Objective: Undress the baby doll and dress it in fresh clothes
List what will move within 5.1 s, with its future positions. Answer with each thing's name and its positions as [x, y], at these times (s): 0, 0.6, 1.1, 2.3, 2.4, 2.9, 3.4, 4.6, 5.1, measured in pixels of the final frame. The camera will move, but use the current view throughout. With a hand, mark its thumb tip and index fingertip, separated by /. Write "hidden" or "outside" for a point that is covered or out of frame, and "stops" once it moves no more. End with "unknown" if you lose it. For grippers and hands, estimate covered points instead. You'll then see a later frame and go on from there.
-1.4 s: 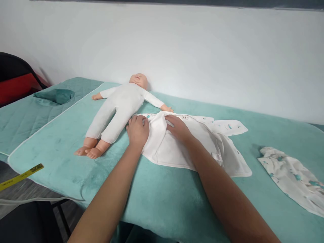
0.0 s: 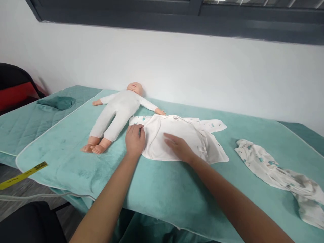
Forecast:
left hand: [142, 130]/[144, 128] [141, 130]/[143, 128] [161, 157]/[163, 157] [155, 154]/[151, 163] [156, 155]/[151, 163] [157, 157]/[154, 163] [156, 155]/[153, 161] stops
right hand: [163, 143]/[162, 136] [180, 131]/[186, 125] [181, 147]/[187, 137] [179, 180]/[183, 163] [180, 180]/[184, 163] [189, 167]/[190, 166] [197, 167]/[196, 165] [212, 162]/[209, 155] [210, 168]/[207, 167]

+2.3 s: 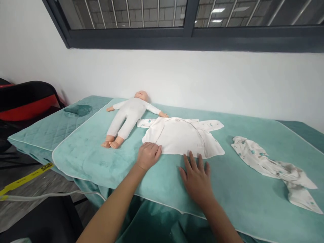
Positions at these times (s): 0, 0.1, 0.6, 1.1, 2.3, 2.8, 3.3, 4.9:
white patterned baby shirt: [180, 136] [179, 136] [178, 136] [178, 136] [177, 137] [178, 137] [177, 137] [197, 144]
left hand: [160, 147]/[156, 155] [160, 148]/[157, 155] [162, 149]/[159, 155] [161, 148]/[158, 154] [161, 147]/[157, 153] [160, 146]/[157, 153] [158, 145]/[156, 152] [120, 107]/[129, 109]
right hand: [181, 169]/[184, 156] [181, 168]/[185, 156] [189, 158]/[190, 158] [196, 158]/[196, 157] [208, 154]/[207, 149] [206, 158]/[204, 158] [193, 162]/[190, 166] unknown

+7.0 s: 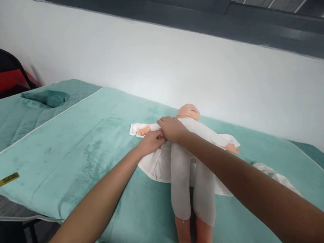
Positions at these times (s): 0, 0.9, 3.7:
baby doll with white cloth body: [190, 143] [191, 149] [209, 148]
white patterned baby shirt: [163, 159] [167, 162] [159, 153]
left hand: [166, 138]/[164, 143] [160, 134]/[158, 136] [161, 131]/[159, 131]
right hand: [162, 130]/[162, 128] [154, 134]/[156, 132] [225, 142]/[217, 149]

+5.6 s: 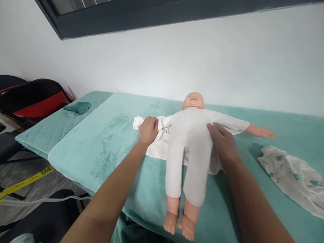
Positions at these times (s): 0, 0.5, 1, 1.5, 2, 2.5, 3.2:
baby doll with white cloth body: [191, 131] [192, 132] [185, 133] [189, 138] [182, 139] [184, 139] [184, 141]
white patterned baby shirt: [160, 142] [161, 142] [159, 144] [170, 121] [170, 130] [177, 133] [176, 135]
left hand: [156, 122]/[157, 122] [155, 122]/[157, 122] [162, 118]/[166, 115] [185, 132]/[193, 132] [159, 150]/[162, 144] [186, 165]/[191, 162] [165, 163]/[164, 149]
right hand: [208, 127]/[207, 131] [207, 124]/[205, 125] [195, 129]/[196, 126] [191, 130]/[191, 128] [192, 130]/[192, 129] [194, 130]/[196, 128] [195, 131]/[195, 127]

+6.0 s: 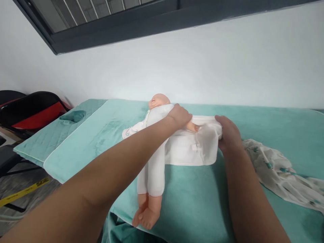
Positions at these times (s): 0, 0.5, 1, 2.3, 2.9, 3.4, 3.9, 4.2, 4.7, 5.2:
baby doll with white cloth body: [157, 122] [161, 125] [166, 141] [163, 144] stops
white patterned baby shirt: [188, 145] [193, 145] [191, 145] [167, 137] [165, 135] [164, 135] [165, 135] [166, 136] [167, 135] [161, 136]
left hand: [185, 124]/[185, 122] [198, 123]/[191, 117] [186, 119]/[188, 119] [151, 129]/[152, 125] [124, 132]/[126, 125] [120, 132]/[124, 127] [120, 129]/[120, 127] [121, 129]/[121, 126] [120, 129]/[119, 125] [119, 129]/[119, 125]
right hand: [214, 117]/[220, 124] [216, 114]/[215, 122] [195, 134]/[188, 119] [190, 128]/[189, 135] [193, 130]/[194, 130] [204, 141]/[207, 136] [215, 135]/[221, 131] [221, 130]/[223, 128] [224, 127]/[229, 122] [172, 158]/[171, 148]

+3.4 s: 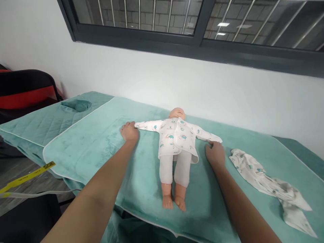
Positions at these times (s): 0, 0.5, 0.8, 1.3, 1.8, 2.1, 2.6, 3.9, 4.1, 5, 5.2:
baby doll with white cloth body: [176, 145] [176, 145] [176, 145] [176, 145] [176, 145] [176, 145] [176, 145] [178, 134] stops
white patterned baby shirt: [177, 136] [177, 137] [177, 138] [179, 137] [178, 136] [179, 137] [180, 137] [181, 127] stops
left hand: [133, 128]/[136, 125] [134, 125]/[133, 123] [134, 126]/[133, 123] [133, 125]/[132, 121] [132, 126]/[132, 121] [133, 126]/[132, 122] [134, 124]/[132, 120] [169, 128]/[165, 122] [166, 127]/[165, 124] [142, 136]/[142, 134] [139, 138]/[140, 138]
right hand: [206, 146]/[208, 142] [214, 142]/[218, 140] [218, 139]/[219, 138] [221, 137]/[224, 134] [187, 154]/[187, 147] [192, 155]/[189, 153] [202, 146]/[200, 148] [191, 130]/[190, 124] [192, 131]/[190, 127] [225, 150]/[227, 148] [226, 155]/[227, 154]

